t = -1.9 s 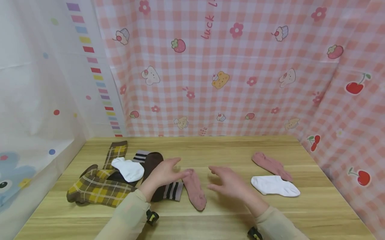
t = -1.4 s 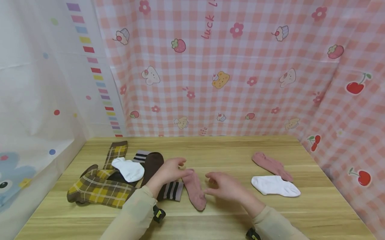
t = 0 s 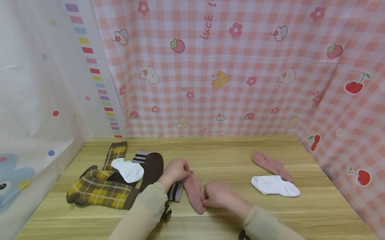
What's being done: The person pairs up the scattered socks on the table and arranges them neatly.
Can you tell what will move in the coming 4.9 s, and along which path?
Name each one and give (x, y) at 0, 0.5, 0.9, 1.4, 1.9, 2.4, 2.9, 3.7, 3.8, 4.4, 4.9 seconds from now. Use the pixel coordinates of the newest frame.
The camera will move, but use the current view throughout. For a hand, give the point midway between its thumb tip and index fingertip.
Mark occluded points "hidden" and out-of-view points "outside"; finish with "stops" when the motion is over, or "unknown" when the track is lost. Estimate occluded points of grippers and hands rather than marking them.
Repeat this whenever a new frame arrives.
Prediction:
pink ankle sock: (193, 192) (194, 189) (197, 181) (200, 168) (203, 159) (204, 159) (204, 166) (209, 168) stops
left hand: (189, 171) (185, 167) (183, 164) (182, 159) (183, 155) (185, 156) (185, 162) (183, 161) (184, 160) (188, 157) (193, 158)
right hand: (206, 198) (207, 195) (211, 185) (215, 167) (218, 155) (218, 154) (216, 160) (218, 159) (219, 158) (222, 157) (225, 157)

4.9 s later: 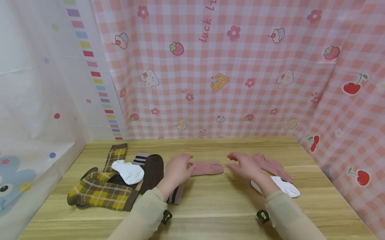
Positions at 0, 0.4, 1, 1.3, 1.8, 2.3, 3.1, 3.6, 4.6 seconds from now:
pink ankle sock: (273, 167) (273, 167) (273, 167) (273, 167) (260, 160) (260, 161) (263, 162) (255, 168) (254, 178)
left hand: (193, 159) (202, 161) (213, 165) (217, 169) (220, 172) (224, 173) (231, 174) (233, 171) (235, 170)
right hand: (225, 158) (232, 158) (246, 157) (251, 159) (259, 165) (262, 167) (262, 161) (253, 166) (256, 166)

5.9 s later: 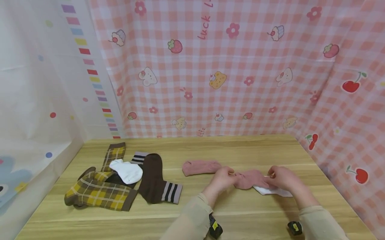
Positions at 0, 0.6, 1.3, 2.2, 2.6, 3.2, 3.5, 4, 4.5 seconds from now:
pink ankle sock: (251, 179) (253, 181) (247, 173) (234, 161) (223, 157) (208, 158) (204, 161) (202, 164) (202, 165)
left hand: (234, 173) (239, 177) (229, 167) (211, 154) (202, 150) (190, 150) (187, 153) (185, 158) (182, 156)
right hand: (262, 175) (263, 175) (258, 166) (249, 155) (239, 153) (224, 153) (219, 155) (215, 158) (215, 156)

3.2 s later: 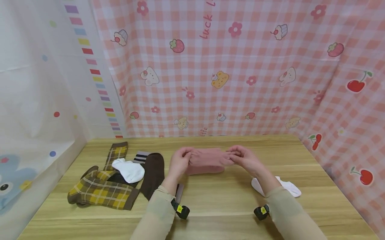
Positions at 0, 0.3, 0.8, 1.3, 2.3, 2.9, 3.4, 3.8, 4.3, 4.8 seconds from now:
pink ankle sock: (210, 158) (206, 161) (204, 164) (204, 165) (204, 165) (203, 167) (202, 157) (203, 152) stops
left hand: (192, 150) (189, 153) (186, 158) (184, 156) (200, 174) (201, 178) (198, 164) (197, 157) (197, 155) (197, 154)
right hand: (226, 153) (221, 155) (217, 158) (217, 156) (208, 173) (207, 176) (206, 161) (205, 156) stops

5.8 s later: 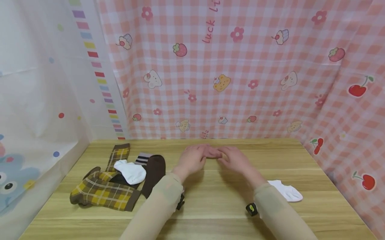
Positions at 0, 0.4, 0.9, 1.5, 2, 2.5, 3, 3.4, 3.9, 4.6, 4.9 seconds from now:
white ankle sock: (283, 190) (283, 190) (283, 190) (283, 190) (283, 190) (283, 190) (283, 190) (283, 190) (274, 188) (275, 194) (275, 189)
left hand: (207, 151) (213, 152) (219, 156) (227, 161) (236, 167) (246, 174) (252, 179) (254, 180) stops
right hand: (216, 152) (223, 152) (236, 155) (252, 161) (265, 164) (273, 169) (279, 176) (283, 180) (286, 185) (289, 188) (288, 182)

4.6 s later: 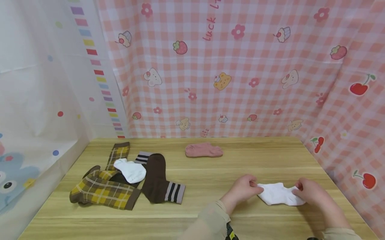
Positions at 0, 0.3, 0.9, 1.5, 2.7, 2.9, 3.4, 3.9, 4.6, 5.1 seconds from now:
white ankle sock: (279, 195) (278, 191) (276, 187) (274, 184) (249, 170) (245, 169) (233, 165) (225, 164) (215, 163) (211, 166)
left hand: (256, 182) (255, 182) (253, 182) (249, 183) (229, 161) (225, 160) (215, 156) (207, 156) (197, 155) (191, 159)
right hand: (289, 187) (288, 181) (286, 176) (283, 172) (262, 164) (257, 163) (245, 160) (237, 159) (227, 157) (222, 159)

